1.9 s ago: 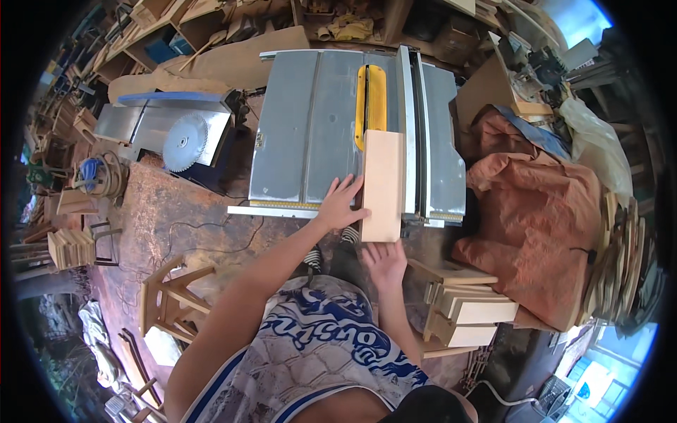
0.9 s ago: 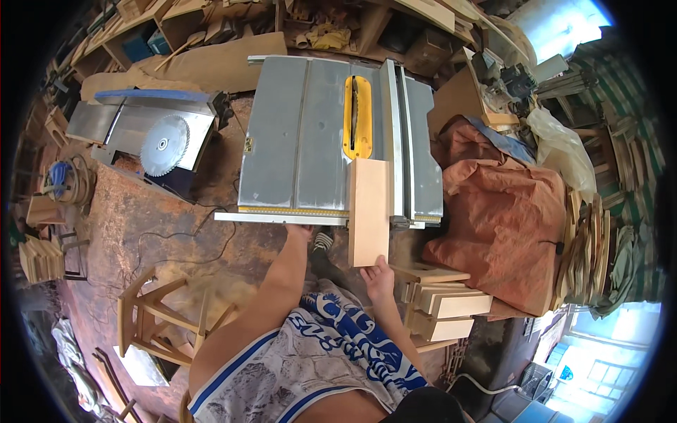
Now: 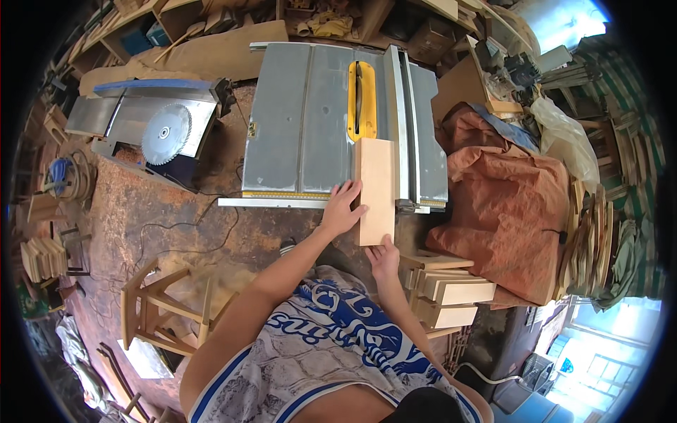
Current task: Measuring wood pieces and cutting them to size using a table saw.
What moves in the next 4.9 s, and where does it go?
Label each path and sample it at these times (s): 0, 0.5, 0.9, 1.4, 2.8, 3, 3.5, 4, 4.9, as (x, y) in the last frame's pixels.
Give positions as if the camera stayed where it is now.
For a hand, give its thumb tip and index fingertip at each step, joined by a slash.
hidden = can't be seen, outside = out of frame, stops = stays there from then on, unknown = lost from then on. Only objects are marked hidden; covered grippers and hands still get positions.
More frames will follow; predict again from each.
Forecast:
pale wooden block: (376, 191) (376, 178) (376, 175) (377, 173) (376, 155) (377, 154) (377, 149) (376, 143) (376, 125)
left hand: (365, 205)/(358, 179) (367, 191)/(359, 166) (367, 188)/(359, 163) (368, 186)/(358, 167) (363, 188)/(358, 165) (364, 190)/(357, 176) (364, 195)/(358, 179) (363, 188)/(358, 173) (264, 139)/(247, 130)
right hand: (389, 232)/(379, 231) (380, 236)/(388, 203) (386, 228)/(385, 186) (386, 225)/(386, 181) (387, 204)/(387, 159) (388, 203)/(387, 158) (388, 198)/(387, 153) (387, 192)/(387, 146) (388, 172)/(386, 128)

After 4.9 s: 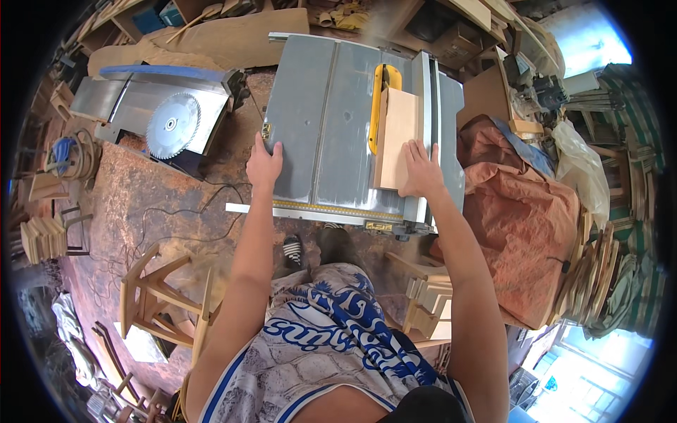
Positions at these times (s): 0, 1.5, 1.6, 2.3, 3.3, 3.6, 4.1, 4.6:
pale wooden block: (398, 137) (402, 114) (401, 113) (399, 99) (396, 86) (401, 81) (401, 62) (398, 52)
left hand: (276, 141)/(258, 130) (273, 142)/(257, 134) (273, 142)/(257, 133) (270, 143)/(256, 134) (290, 215)/(301, 213) (293, 207)/(304, 204) (290, 217)/(302, 215) (276, 271)/(278, 267)
right hand: (405, 188)/(408, 142) (409, 163)/(410, 117) (409, 163)/(410, 117) (411, 144)/(410, 101) (409, 131)/(408, 90) (410, 124)/(409, 83) (410, 99)/(407, 65) (408, 83)/(402, 58)

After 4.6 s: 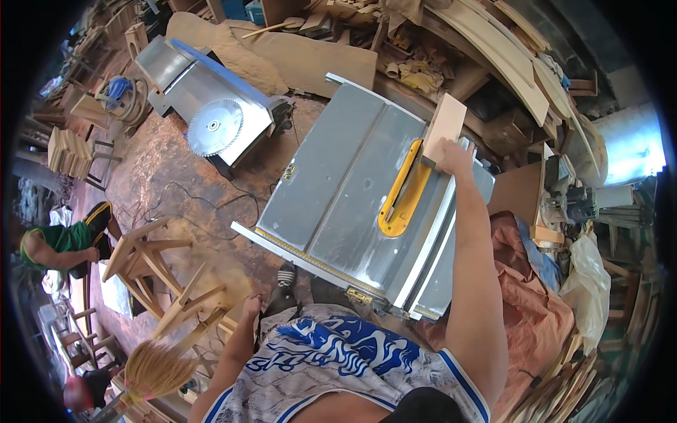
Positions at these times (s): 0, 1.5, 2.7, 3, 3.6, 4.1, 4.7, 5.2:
pale wooden block: (443, 131) (318, 196) (314, 181) (312, 180) (308, 177) (308, 177) (239, 161) (237, 169)
loose circular saw blade: (214, 127) (214, 127) (214, 127) (214, 127) (214, 127) (214, 127) (217, 125) (194, 108)
left hand: (260, 292)/(264, 289) (305, 166)/(332, 172) (262, 203)/(266, 195) (247, 203)/(251, 196) (270, 190)/(273, 182) (238, 178)/(236, 170) (207, 147)/(208, 149) (184, 127)/(185, 128)
right hand: (443, 166)/(445, 138) (362, 248)/(362, 225) (315, 200)/(343, 170) (312, 205)/(341, 171) (311, 207)/(341, 174) (317, 207)/(345, 175) (250, 181)/(269, 155) (247, 184)/(261, 164)

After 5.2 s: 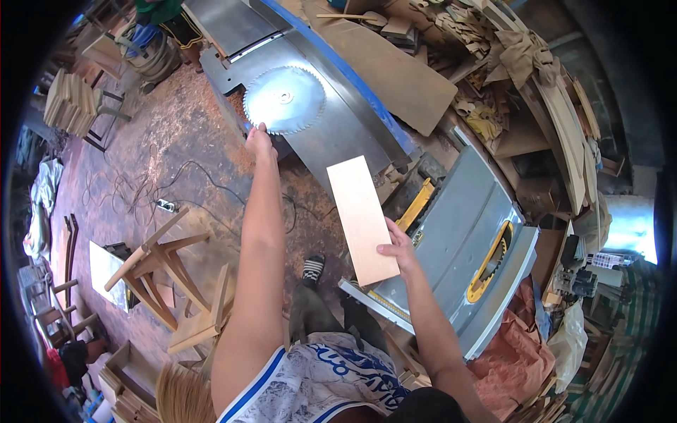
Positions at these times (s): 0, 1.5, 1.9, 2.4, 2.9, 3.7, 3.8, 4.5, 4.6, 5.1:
pale wooden block: (363, 220) (366, 155) stops
pale wooden block: hidden (414, 420) (414, 420) (414, 420) (410, 421) (437, 421) (451, 403) (454, 346) (458, 343) (463, 340)
loose circular saw blade: (285, 99) (330, 115) stops
thin wood offcut strip: hidden (491, 265) (502, 270) (529, 267) hidden hidden hidden hidden hidden hidden
left hand: (265, 119)/(263, 119) (474, 289)/(467, 283) (493, 283)/(487, 277) (559, 256)/(558, 243) (307, 246)/(285, 226) (395, 326)/(383, 326) (422, 341)/(416, 339) (436, 350)/(454, 324) (440, 346)/(457, 320) (443, 340)/(460, 313)
right hand: (378, 245)/(383, 215) (418, 360)/(414, 357) (422, 366)/(417, 364) (417, 400)/(413, 400) (401, 414)/(394, 422) outside outside/(431, 415) (411, 366)/(436, 364) (415, 362)/(440, 361) (427, 366)/(446, 360)

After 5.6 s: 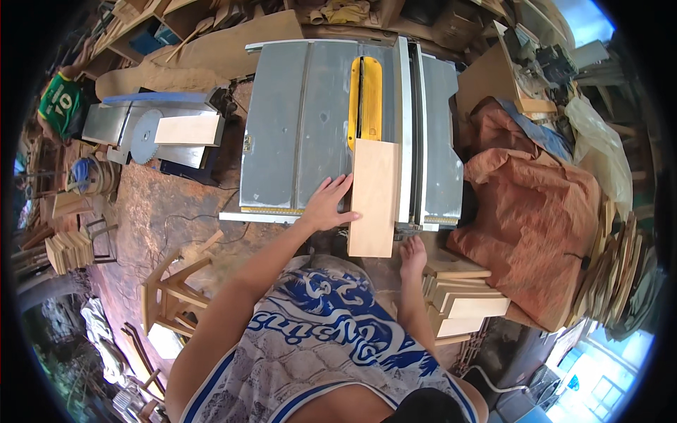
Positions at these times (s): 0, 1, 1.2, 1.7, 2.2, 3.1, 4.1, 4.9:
metal table saw rip fence: (410, 129) (410, 129) (410, 129) (413, 135) (426, 147) (425, 129) stops
left hand: (360, 212)/(349, 171) (351, 195)/(348, 172) (350, 194)/(348, 171) (361, 194)/(351, 170) (365, 198)/(354, 172) (369, 192)/(357, 167) unknown
right hand: (418, 237)/(415, 231) (364, 257)/(377, 246) (364, 257)/(376, 250) (445, 228)/(441, 220) (443, 204)/(440, 196) (405, 234)/(395, 227) (389, 226)/(393, 220) (389, 226)/(393, 222)

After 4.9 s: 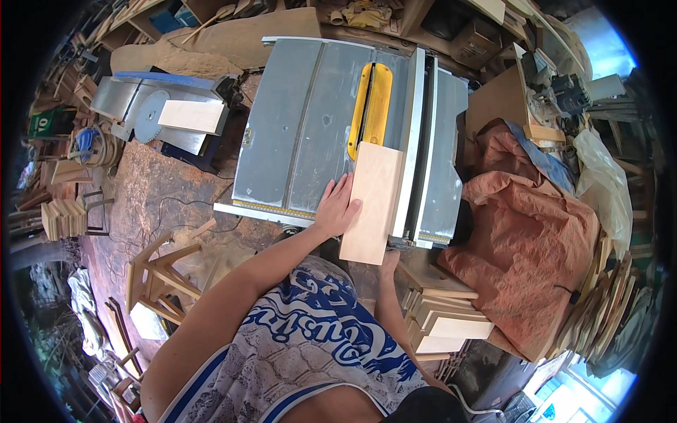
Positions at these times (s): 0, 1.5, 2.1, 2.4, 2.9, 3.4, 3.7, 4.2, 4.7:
pale wooden block: hidden (368, 202) (369, 226) (372, 226) (376, 224) (372, 211) stops
right hand: (378, 236)/(383, 232) (387, 261)/(377, 256) (375, 275)/(368, 269) (378, 275)/(371, 269) (380, 273)/(373, 267) (379, 258)/(372, 254) (368, 272)/(375, 268) (378, 270)/(380, 227) (381, 265)/(383, 218)

